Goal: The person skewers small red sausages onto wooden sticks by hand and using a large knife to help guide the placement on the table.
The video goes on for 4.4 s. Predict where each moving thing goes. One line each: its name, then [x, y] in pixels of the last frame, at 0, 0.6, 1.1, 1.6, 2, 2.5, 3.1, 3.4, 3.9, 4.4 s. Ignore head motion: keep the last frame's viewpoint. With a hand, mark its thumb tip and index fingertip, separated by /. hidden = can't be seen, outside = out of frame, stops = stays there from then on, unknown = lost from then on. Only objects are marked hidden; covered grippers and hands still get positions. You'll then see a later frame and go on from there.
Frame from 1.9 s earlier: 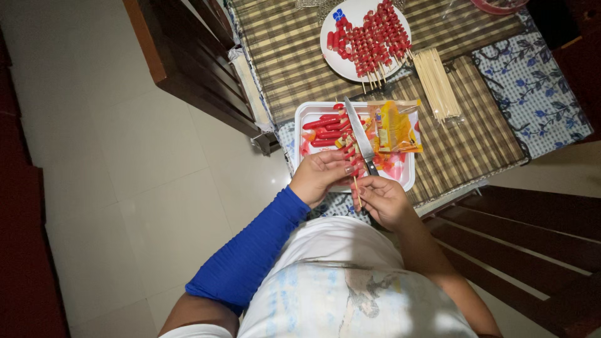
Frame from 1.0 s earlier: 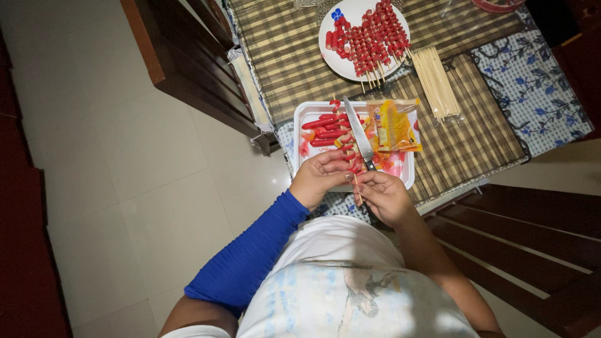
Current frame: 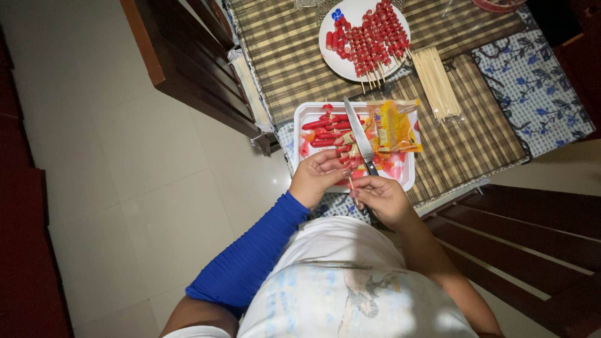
wooden skewer with spiral-cut red sausage: [342, 150] [340, 157] [342, 155] [339, 158] [340, 154] [362, 68] [362, 36] [365, 42] [366, 39] [367, 47]
left hand: [344, 172]/[346, 154] [324, 130]/[332, 122] [331, 139]/[340, 132] [319, 130]/[329, 124] [326, 127]/[334, 119] [335, 168]/[332, 153] [335, 159]/[331, 148] [336, 159]/[333, 148] [337, 161]/[333, 152] [334, 166]/[332, 157]
right hand: [358, 192]/[352, 186] [357, 197]/[352, 191] [358, 196]/[353, 191] [358, 197]/[353, 192] [360, 199]/[354, 193] [375, 108]/[368, 102] [364, 68]/[367, 69] [368, 74]/[370, 76] [369, 71]/[377, 66] [363, 168]/[375, 157]

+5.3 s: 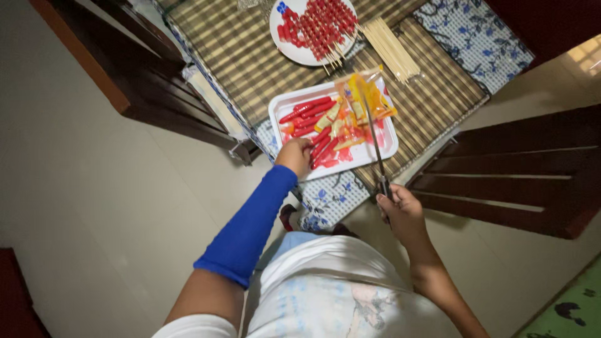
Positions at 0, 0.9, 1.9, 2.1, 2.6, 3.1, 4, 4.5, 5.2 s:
large black-handled knife: [376, 150] [387, 176] [352, 161] [360, 161] [359, 123] [341, 130] [346, 135] [347, 144] [348, 137]
small red sausage: [320, 136] [320, 138] [323, 124] [325, 123] [328, 131] [325, 134] [335, 139] [333, 141] [336, 136]
left hand: [307, 149]/[312, 144] [313, 150]/[310, 143] [308, 125]/[318, 118] [312, 127]/[322, 117] [331, 140]/[333, 125] [331, 139]/[330, 125] [340, 140]/[341, 128] [341, 142]/[342, 135] [341, 132]/[343, 129]
right hand: [379, 197]/[378, 191] [406, 234]/[404, 225] [367, 196]/[365, 177] [372, 191]/[373, 170] [371, 149]/[365, 133] [348, 148]/[351, 122] [349, 149]/[348, 132] [352, 152]/[347, 138] [352, 146]/[349, 130]

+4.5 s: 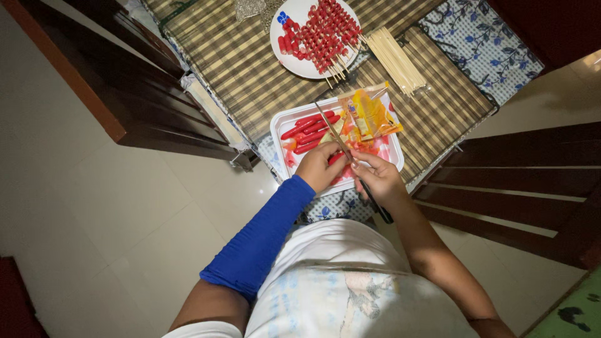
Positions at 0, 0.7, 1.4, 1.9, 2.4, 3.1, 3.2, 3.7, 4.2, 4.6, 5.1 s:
large black-handled knife: [350, 157] [352, 150] [355, 147] [354, 150] [354, 149] [369, 136] [369, 135] [373, 147] [361, 174] stops
small red sausage: [337, 158] [340, 152] [341, 154] [343, 157] [343, 158] [349, 149] [349, 149] [335, 146] [331, 141] stops
left hand: [345, 159]/[347, 151] [345, 148]/[347, 145] [349, 152]/[349, 146] [350, 155]/[350, 151] [351, 159]/[352, 150] [345, 163]/[344, 148] [344, 164]/[343, 148] [328, 152]/[332, 143] [321, 141]/[328, 134] stops
right hand: [356, 168]/[351, 153] [356, 162]/[353, 146] [362, 159]/[356, 144] [364, 162]/[357, 146] [363, 162]/[357, 144] [374, 146]/[367, 129] [376, 145]/[368, 128] [385, 160]/[384, 136] [372, 189]/[363, 180] stops

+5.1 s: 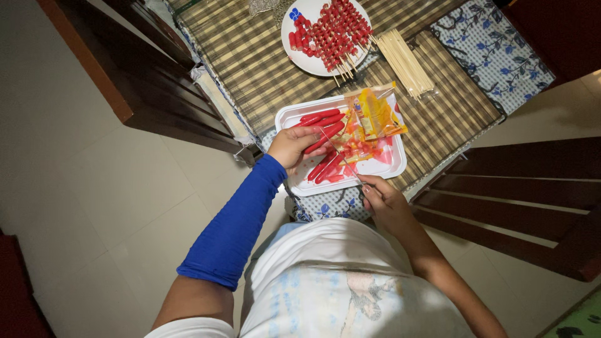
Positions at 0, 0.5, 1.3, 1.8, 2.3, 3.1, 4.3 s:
large black-handled knife: [354, 173] [355, 173] [356, 173] [353, 172] [358, 144] [372, 154] [372, 154]
small red sausage: [324, 138] [324, 138] [326, 138] [315, 153] [314, 156] [321, 148] [353, 121]
thin wooden skewer: hidden hidden hidden hidden hidden [409, 63] [404, 158]
left hand: [315, 133]/[323, 129] [316, 134]/[322, 129] [319, 135]/[326, 129] [314, 144]/[319, 141] [312, 145]/[318, 145] [316, 144]/[311, 137] [350, 127]/[347, 110]
right hand: [365, 190]/[357, 181] [365, 190]/[357, 181] [365, 189]/[358, 181] [360, 187]/[356, 179] [364, 155]/[366, 141] [418, 101]/[420, 101] [437, 198]/[423, 199]

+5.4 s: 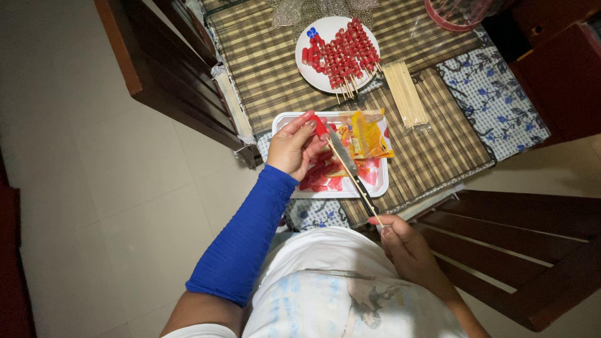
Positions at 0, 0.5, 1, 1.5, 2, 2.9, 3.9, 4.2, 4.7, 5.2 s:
small red sausage: [318, 126] [319, 126] [319, 126] [320, 126] [321, 128] [329, 130] [332, 134] stops
left hand: [309, 126]/[313, 113] [310, 124]/[313, 111] [309, 124]/[314, 114] [314, 129]/[313, 110] [317, 131]/[315, 111] [324, 134]/[323, 115] [328, 138]/[327, 119] [330, 139]/[328, 120] [332, 141]/[330, 122] [317, 129]/[330, 120]
right hand: [384, 230]/[369, 224] [384, 229]/[370, 224] [384, 228]/[369, 222] [384, 229]/[369, 223] [382, 228]/[368, 224] [381, 228]/[366, 222] [377, 225]/[363, 219] stops

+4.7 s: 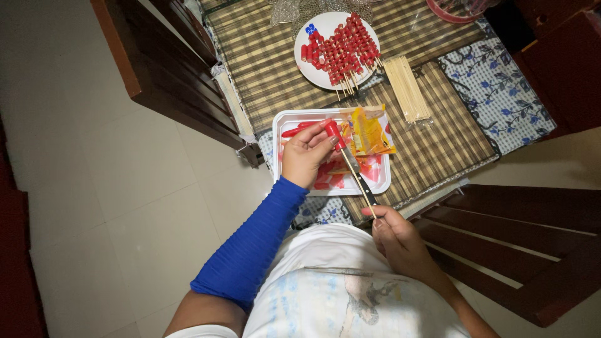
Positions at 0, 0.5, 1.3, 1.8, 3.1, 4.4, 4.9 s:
large black-handled knife: [354, 168] [354, 168] [354, 168] [354, 168] [355, 171] [370, 186] [373, 189]
small red sausage: [335, 135] [335, 137] [338, 143] [337, 144] [317, 143] [327, 153] [329, 153]
thin wooden skewer: [356, 174] [354, 174] [353, 174] [349, 173] [299, 171] [305, 174] [305, 174]
left hand: [332, 140]/[330, 121] [317, 128]/[330, 120] [323, 132]/[335, 126] [322, 134]/[333, 129] [307, 156]/[313, 143] [312, 166]/[321, 152] [312, 164]/[323, 151]
right hand: [377, 224]/[363, 216] [376, 222]/[362, 217] [371, 222]/[361, 214] [364, 215]/[354, 209] [363, 185]/[364, 168] [382, 213]/[379, 193] [386, 213]/[384, 196]

